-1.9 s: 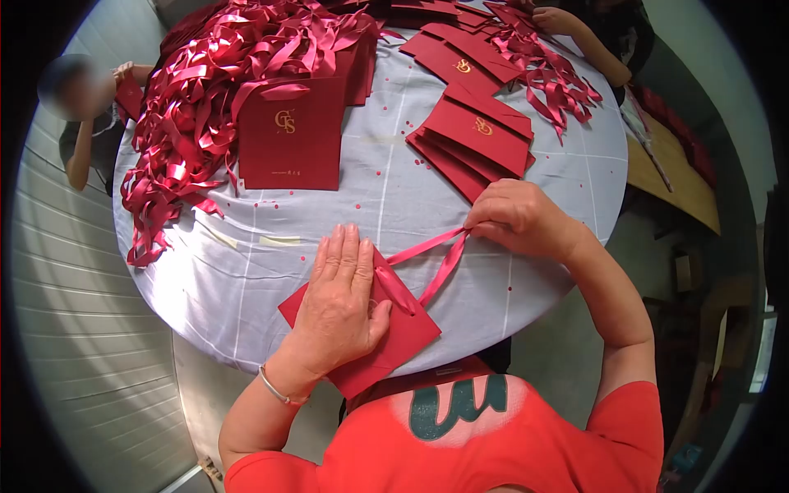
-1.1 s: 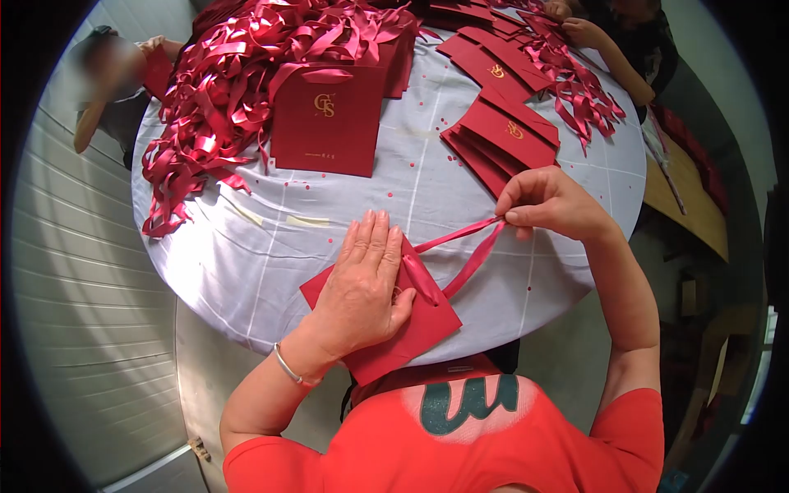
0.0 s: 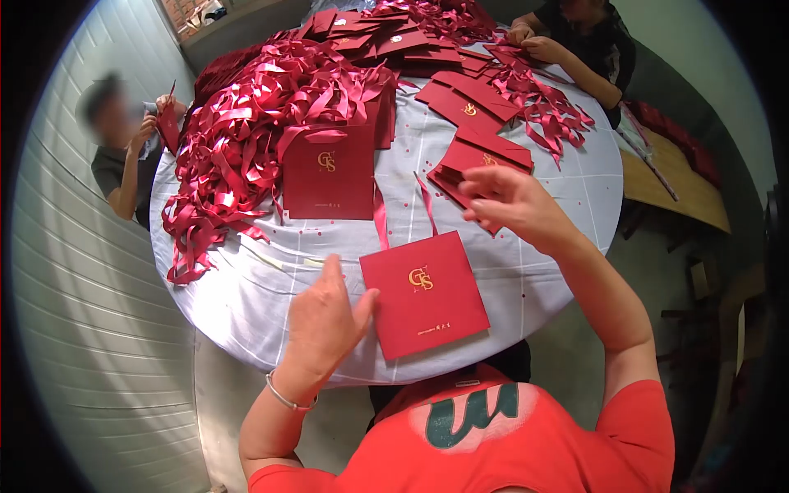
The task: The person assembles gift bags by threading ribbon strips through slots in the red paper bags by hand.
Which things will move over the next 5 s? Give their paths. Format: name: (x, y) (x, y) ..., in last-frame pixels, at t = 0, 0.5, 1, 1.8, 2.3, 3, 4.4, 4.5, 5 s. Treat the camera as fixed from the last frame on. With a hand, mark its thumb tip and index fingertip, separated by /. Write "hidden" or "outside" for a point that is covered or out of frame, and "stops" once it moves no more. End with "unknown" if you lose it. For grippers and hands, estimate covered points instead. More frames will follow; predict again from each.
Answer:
red paper gift bag: (424, 295) (424, 295) (424, 295) (424, 295) (424, 295) (432, 302) (434, 318) (433, 319) (442, 329)
pink satin ribbon strip: hidden (549, 137) (531, 152) (489, 224) (490, 229) (506, 204) (501, 210) (500, 211) (486, 269)
left hand: (366, 297)/(336, 264) (416, 270)/(401, 267) (425, 252)/(420, 234) (446, 270)/(451, 284) (448, 285)/(448, 304) (416, 245)/(417, 229) (422, 254)/(420, 243) (422, 257)/(421, 245) (433, 271)/(435, 263)
right hand: (474, 202)/(464, 178) (553, 155)/(552, 151) (536, 151)/(532, 155) (467, 263)/(469, 263) (466, 285)/(489, 284) (460, 256)/(461, 247) (441, 257)/(449, 249) (440, 259)/(448, 249) (442, 263)/(460, 262)

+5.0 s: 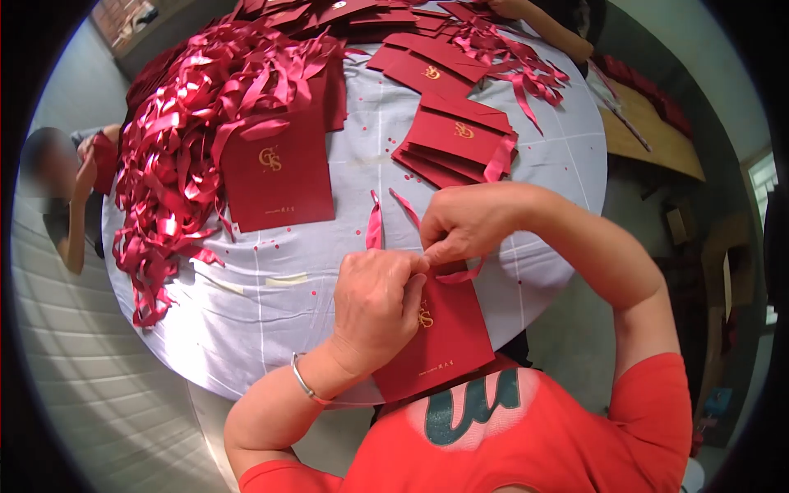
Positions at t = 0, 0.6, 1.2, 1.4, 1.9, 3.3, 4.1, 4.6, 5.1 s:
red paper gift bag: (434, 330) (443, 341) (442, 344) (441, 345) (440, 349) (433, 353) (433, 333) (420, 328) (419, 330)
pink satin ribbon strip: (478, 265) (502, 255) (476, 275) (479, 275) (481, 287) (469, 321) (479, 275) (433, 285) (425, 298)
left hand: (417, 278)/(420, 272) (428, 291)/(433, 285) (432, 295)/(437, 283) (435, 295)/(436, 280) (433, 292)/(433, 276) (437, 293)/(443, 285) (385, 279)/(402, 267) (362, 293)/(372, 278) (370, 301)/(380, 290)
right hand: (427, 266)/(446, 258) (436, 289)/(451, 281) (412, 189)/(418, 195) (419, 180)/(419, 179) (514, 280)/(520, 272) (491, 333)/(477, 300) (495, 236)/(486, 227) (419, 305)/(420, 295) (417, 313)/(415, 300)

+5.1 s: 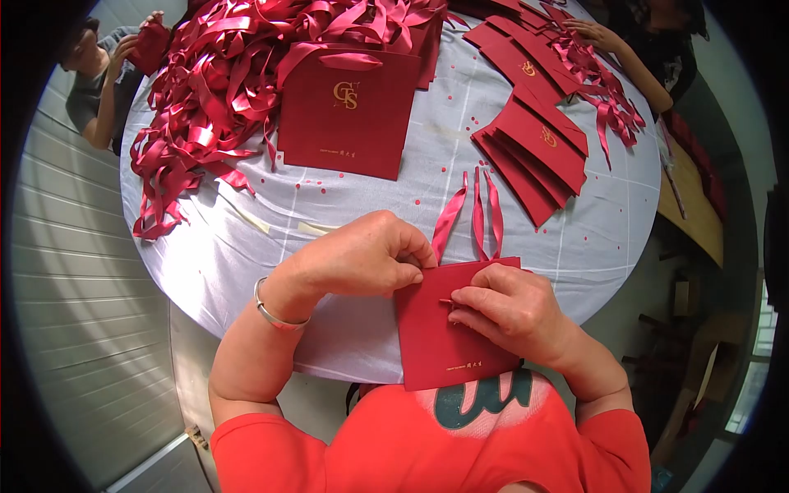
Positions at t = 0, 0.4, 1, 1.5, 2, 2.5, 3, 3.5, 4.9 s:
red paper gift bag: (454, 325) (454, 327) (453, 334) (455, 335) (458, 337) (456, 335) (466, 335) (467, 336) (473, 335)
pink satin ribbon strip: (475, 296) (472, 289) (470, 286) (515, 294) (463, 284) (447, 290) (483, 318) (481, 311) (484, 319)
left hand: (416, 282)/(427, 272) (419, 280)/(425, 274) (421, 279)/(428, 276) (419, 278)/(429, 277) (423, 283)/(430, 286) (410, 281)/(424, 284) (429, 299)/(444, 272) (425, 304)/(437, 293) (440, 313)/(446, 298)
right hand: (460, 309)/(465, 295) (455, 303)/(460, 292) (447, 299)/(452, 296) (439, 296)/(444, 294) (439, 291)/(446, 286) (420, 289)/(427, 282) (494, 259)/(489, 258) (485, 264)/(481, 255) (437, 295)/(465, 293)

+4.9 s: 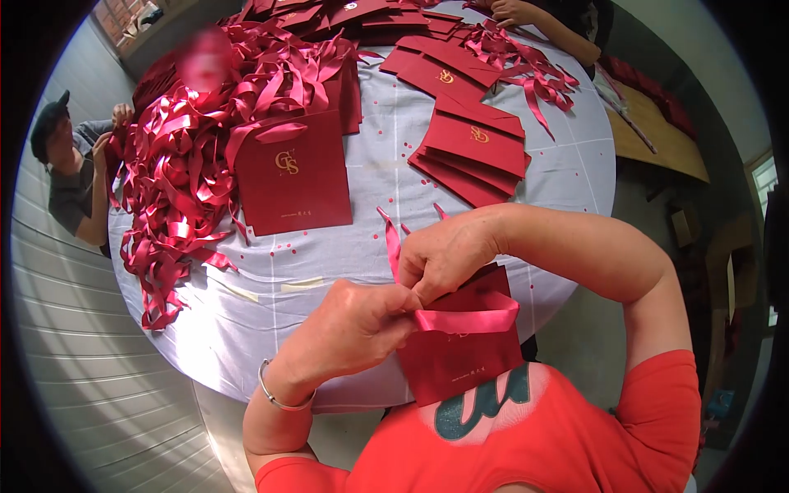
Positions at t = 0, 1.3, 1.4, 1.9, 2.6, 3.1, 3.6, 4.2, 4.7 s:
red paper gift bag: (460, 338) (454, 334) (453, 334) (427, 278) (278, 197) stops
pink satin ribbon handle: (392, 244) (392, 244) (392, 244) (368, 205) (224, 143) hidden hidden hidden hidden
pink satin ribbon strip: (462, 320) (435, 295) (436, 294) (421, 234) (262, 162) stops
red paper gift bag: (478, 136) (478, 136) (478, 136) (478, 136) (478, 136) (472, 135) (465, 133) (486, 94) (517, 81)
left hand: (414, 326)/(415, 312) (405, 306)/(402, 293) (403, 303)/(400, 290) (312, 210)/(298, 186) (224, 197)/(205, 188) (286, 335)/(287, 243) unknown
right hand: (409, 312)/(436, 303) (462, 214)/(464, 212) (480, 237)/(488, 238) (469, 207)/(488, 209) (390, 154)/(394, 138) (476, 157)/(488, 116) (486, 125)/(496, 113) (507, 97)/(500, 97) (523, 110)/(521, 106)

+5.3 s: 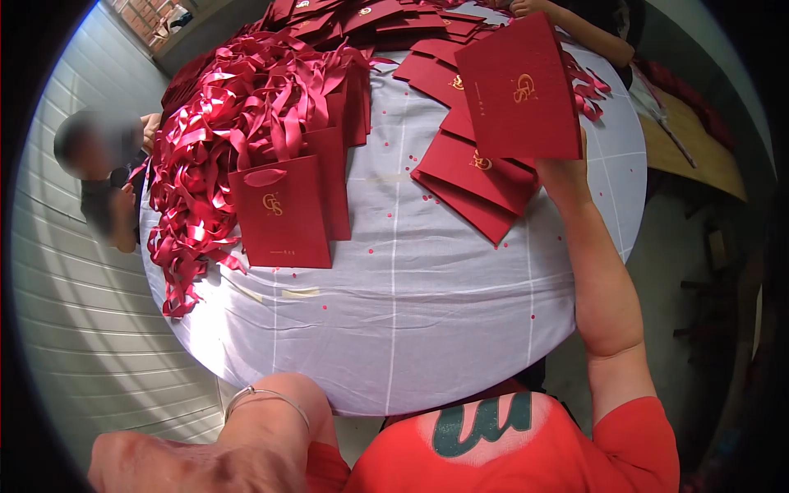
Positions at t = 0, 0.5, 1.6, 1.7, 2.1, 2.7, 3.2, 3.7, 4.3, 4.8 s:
red paper gift bag: (520, 91) (497, 134) (459, 196) (450, 234) (449, 311) (442, 334) (435, 347) stops
pink satin ribbon strip: hidden (558, 117) (558, 117) (558, 117) (558, 117) (580, 90) (581, 213) (544, 236) (539, 236) (536, 236)
right hand: (522, 132)/(522, 115) (480, 167)/(524, 83) (470, 175)/(486, 127) (519, 127)/(531, 108) (577, 146)/(574, 147) (600, 99)/(597, 88) (591, 227)/(588, 211) (474, 290)/(470, 280) (470, 307)/(472, 296) (463, 305)/(464, 296)

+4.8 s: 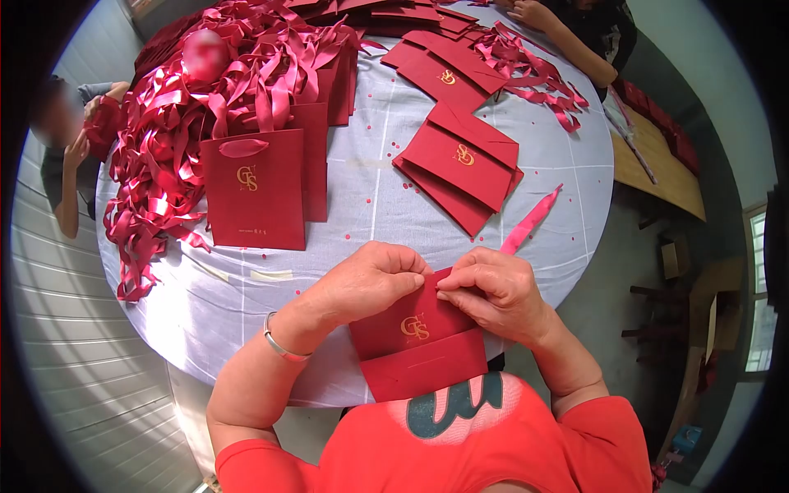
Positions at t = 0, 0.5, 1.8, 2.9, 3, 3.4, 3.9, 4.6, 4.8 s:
red paper gift bag: (417, 335) (418, 341) (442, 357) (427, 347) (427, 347) (428, 346) (424, 343) stops
pink satin ribbon strip: (520, 232) (523, 244) (511, 281) (498, 337) (506, 321) (526, 303) (449, 301) (450, 305) (437, 318)
left hand: (421, 279)/(428, 283) (421, 284)/(429, 287) (448, 312)/(437, 300) (433, 293)/(434, 282) (436, 294)/(435, 281) (432, 290)/(430, 280) (408, 288)/(426, 273) (379, 299)/(386, 301) (382, 299)/(388, 301)
right hand: (446, 293)/(449, 285) (439, 296)/(445, 287) (436, 273)/(428, 257) (559, 383)/(550, 388) (566, 367)/(570, 364) (628, 333)/(596, 289) (452, 291)/(449, 280) (455, 285)/(453, 271) (444, 299)/(436, 286)

